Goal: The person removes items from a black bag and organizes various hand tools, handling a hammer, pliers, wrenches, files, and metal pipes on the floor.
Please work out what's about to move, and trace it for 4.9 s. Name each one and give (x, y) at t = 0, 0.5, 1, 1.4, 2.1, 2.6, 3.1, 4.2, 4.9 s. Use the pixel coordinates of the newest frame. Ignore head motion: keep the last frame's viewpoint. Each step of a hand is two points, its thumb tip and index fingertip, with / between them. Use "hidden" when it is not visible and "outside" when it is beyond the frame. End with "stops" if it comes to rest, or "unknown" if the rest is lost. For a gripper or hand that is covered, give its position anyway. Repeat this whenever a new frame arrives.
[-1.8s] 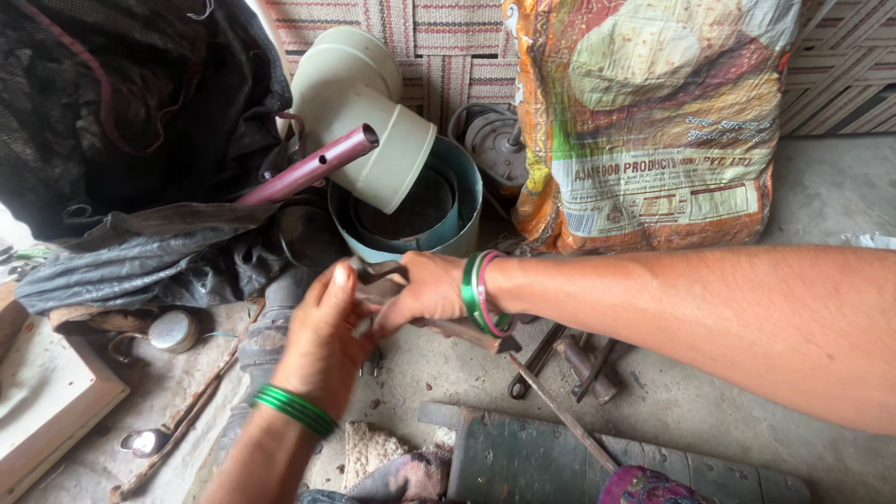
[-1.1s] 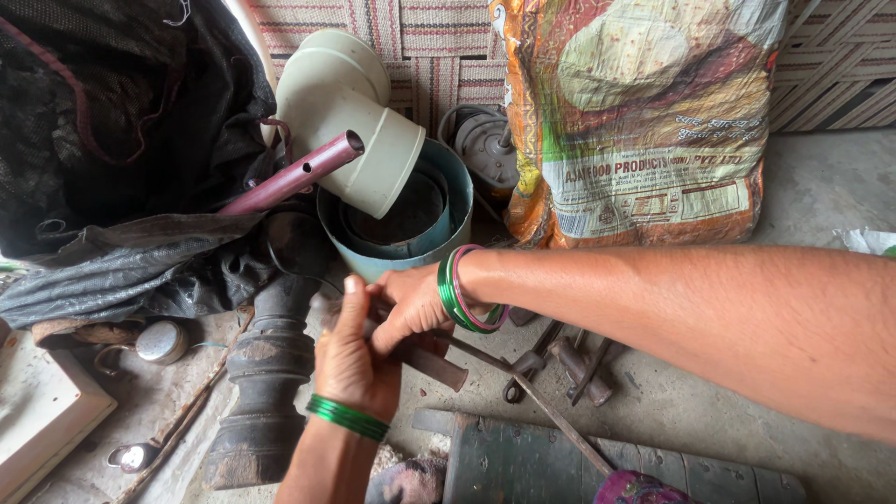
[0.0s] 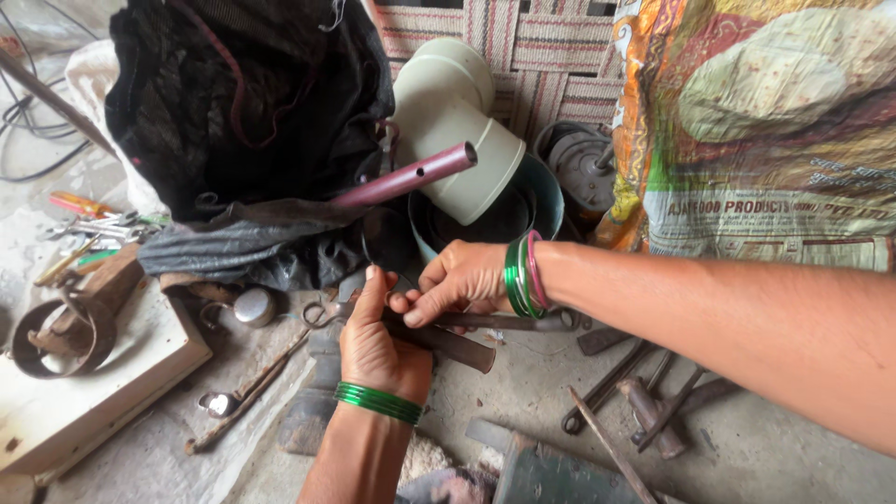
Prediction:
bunch of ring wrench and rusty chisel: (427, 328) (469, 296) (470, 192) (508, 96) (500, 106) (489, 117) (468, 127) (327, 160) (353, 229)
black drawstring bag: (252, 140) (252, 140) (252, 140) (292, 166) (296, 163) (303, 165) (282, 173) (256, 157) (262, 171)
left hand: (370, 270)/(386, 280) (443, 232)/(454, 233) (445, 91)/(420, 119) (376, 147)/(357, 44) (469, 183)/(436, 162) (207, 104)/(215, 60) (108, 77)/(115, 30) outside outside
right hand: (411, 318)/(420, 312) (479, 323)/(468, 323) (457, 268)/(476, 282) (448, 119)/(463, 157) (456, 137)/(471, 162) (451, 154)/(470, 170) (439, 165)/(480, 182) (303, 168)/(321, 178) (281, 211)/(286, 217)

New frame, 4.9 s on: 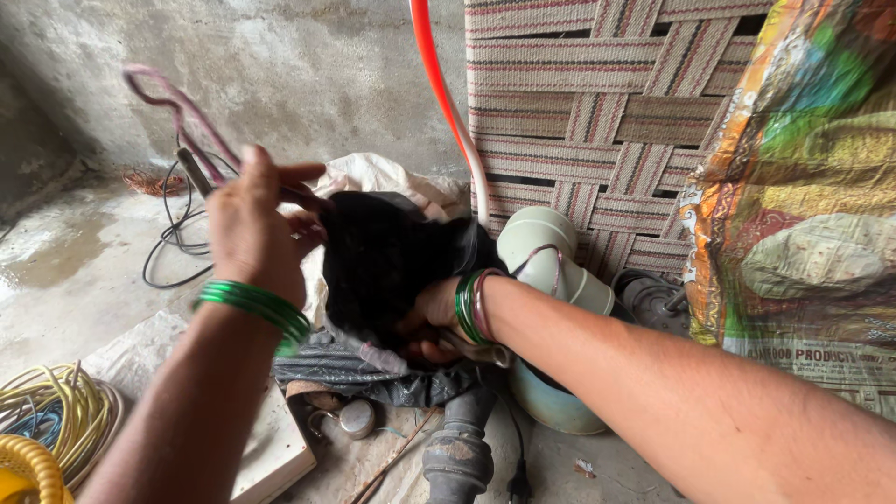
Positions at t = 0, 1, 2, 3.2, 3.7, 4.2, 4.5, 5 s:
black drawstring bag: (392, 294) (410, 287) (420, 276) (419, 323) (399, 306) (397, 308) (400, 303) (404, 309)
pink metal pipe: (572, 336) (572, 336) (572, 336) hidden hidden hidden hidden (560, 364)
left hand: (249, 147)/(318, 175) (259, 149)/(328, 174) (281, 154)/(344, 177) (376, 205)/(322, 236) (319, 237)/(322, 236) (304, 232)/(313, 228) (299, 227)/(312, 232) (312, 227)/(309, 230)
right hand: (398, 326)/(402, 331) (379, 337)/(370, 307) (366, 349)/(347, 323) (367, 233)/(356, 227) (419, 269)/(399, 247) (477, 325)/(464, 313) (507, 283)/(511, 251) (507, 349)/(530, 385)

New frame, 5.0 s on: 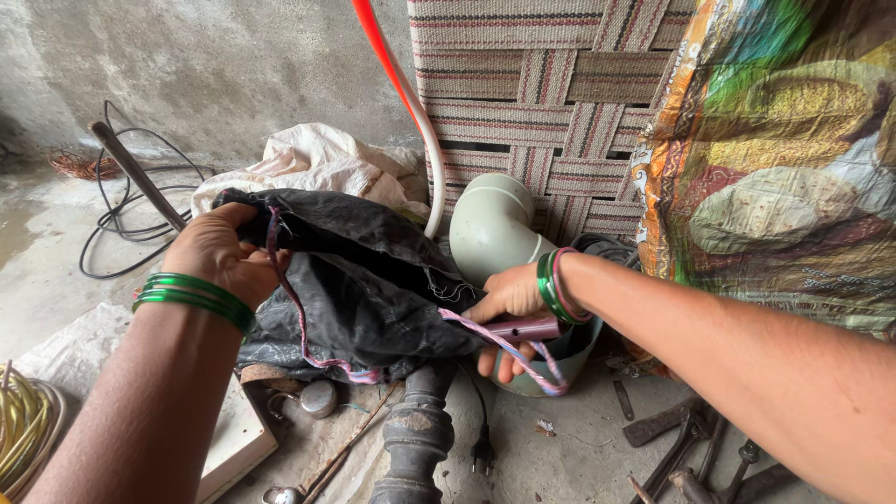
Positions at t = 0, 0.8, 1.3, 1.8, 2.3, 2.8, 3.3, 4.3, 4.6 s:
black drawstring bag: (357, 287) (330, 263) (360, 276) (362, 289) (368, 278) (356, 293) (376, 303) (354, 269) (354, 273)
pink metal pipe: (511, 330) (329, 168) (480, 318) (480, 318) (480, 318) (480, 318) (480, 318) (508, 296) (510, 287)
left hand: (252, 206)/(250, 210) (230, 212)/(231, 214) (313, 192)/(262, 225) (347, 142)/(342, 170) (201, 23)/(266, 95) (260, 75)/(271, 114) (401, 238)/(382, 220) (493, 329)/(467, 302) (491, 313)/(471, 291)
right hand: (463, 320)/(487, 354) (344, 133)/(349, 159) (456, 232)/(447, 195) (390, 267)/(395, 200) (438, 187)/(444, 196) (376, 253)/(411, 250) (397, 233)/(420, 253) (461, 217)/(465, 211) (448, 245)/(454, 229)

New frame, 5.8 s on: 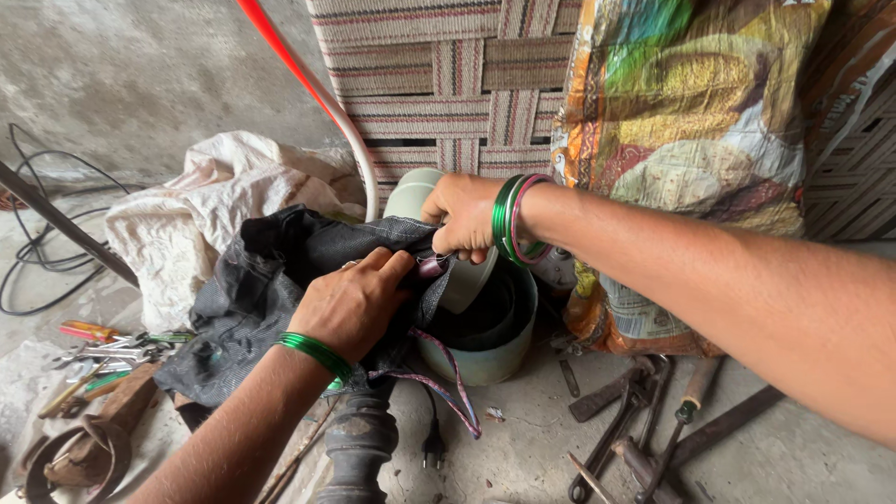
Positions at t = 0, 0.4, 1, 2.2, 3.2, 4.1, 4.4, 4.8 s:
black drawstring bag: (287, 287) (296, 294) (297, 307) (311, 312) stops
pink metal pipe: (427, 266) (436, 280) (393, 307) stops
long file with wooden handle: (591, 480) (591, 480) (591, 480) (591, 480) outside outside (687, 501) (692, 448)
hammer with dark metal handle: (700, 437) (700, 437) (700, 437) (700, 437) (700, 395) (694, 389) (695, 385) (668, 387)
screwdriver with wooden handle: (686, 412) (686, 412) (686, 412) (686, 412) (686, 412) (662, 372) stops
long rusty pliers: (616, 424) (616, 424) (616, 424) (616, 424) (600, 379) (605, 359) stops
left hand: (407, 294)/(405, 270) (418, 299)/(416, 265) (528, 295)/(532, 257) (613, 492)/(558, 431) (549, 408)/(553, 407) (633, 474)/(602, 393) (618, 497)/(593, 452) (586, 492)/(598, 445)
right hand: (440, 250)/(431, 249) (446, 267)/(443, 267) (531, 279)/(523, 266) (674, 487)/(610, 398) (643, 469)/(601, 386) (614, 449)/(592, 386) (629, 453)/(603, 385) (644, 497)/(633, 453)

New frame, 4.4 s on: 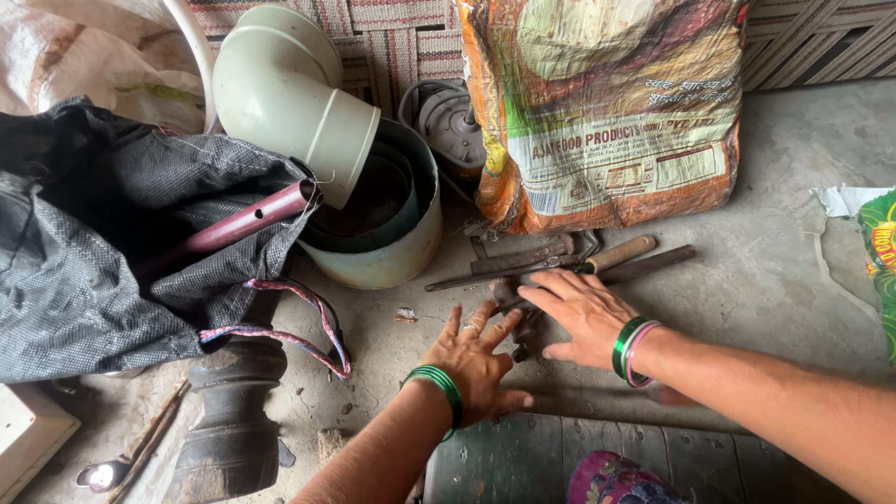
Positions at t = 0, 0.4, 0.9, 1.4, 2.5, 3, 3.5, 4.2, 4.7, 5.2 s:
long file with wooden handle: (602, 395) (610, 341) (607, 359) (588, 334) (589, 351) (587, 324) (554, 287) (515, 257) (503, 253) (487, 221)
hammer with dark metal handle: (616, 276) (590, 281) (594, 280) (594, 288) (586, 300) stops
left hand: (534, 402)/(511, 357) (504, 398)/(517, 348) (509, 378)/(539, 329) (488, 337)/(527, 324) (536, 373)/(515, 343) (545, 331)/(534, 313) (491, 295)/(475, 281) (450, 268)/(427, 261) (434, 264)/(425, 247) (419, 223)/(386, 209)
right hand: (547, 352)/(522, 286) (562, 391)/(553, 350) (563, 379)/(561, 360) (548, 360)/(560, 342) (566, 364)/(556, 357) (558, 321)/(546, 317) (572, 292)/(562, 302) (517, 263)/(510, 276) (472, 260)/(470, 270) (451, 236)/(443, 245)

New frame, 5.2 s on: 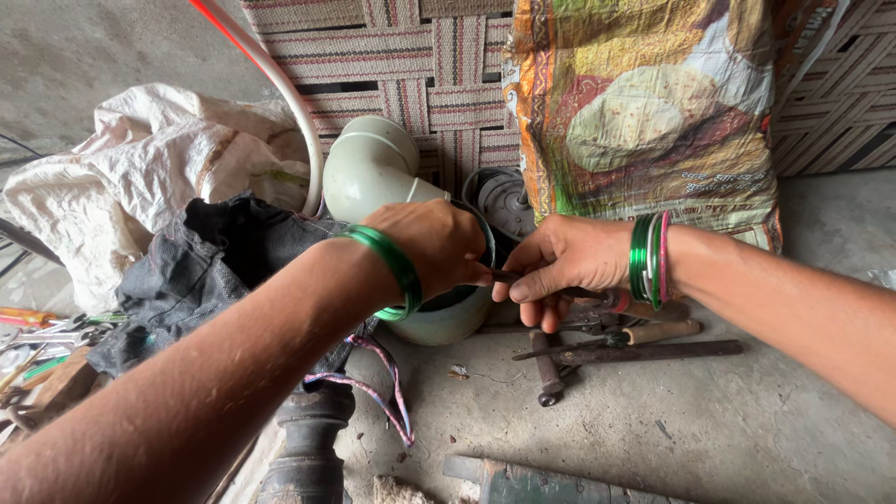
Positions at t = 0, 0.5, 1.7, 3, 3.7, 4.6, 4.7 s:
black drawstring bag: (224, 273) (224, 273) (248, 321) (205, 288) (185, 284) (142, 277) (138, 278)
long file with wooden handle: (546, 286) (496, 247) hidden (304, 84) (122, 35) (227, 228) (244, 237)
left hand: (488, 283)/(461, 270) (422, 234)/(410, 151) (319, 270)/(264, 210) (144, 259)/(130, 152) (107, 222)/(66, 140) (79, 226)/(58, 135) (80, 226)/(59, 134)
right hand: (514, 294)/(505, 301) (498, 254)/(505, 282) unknown

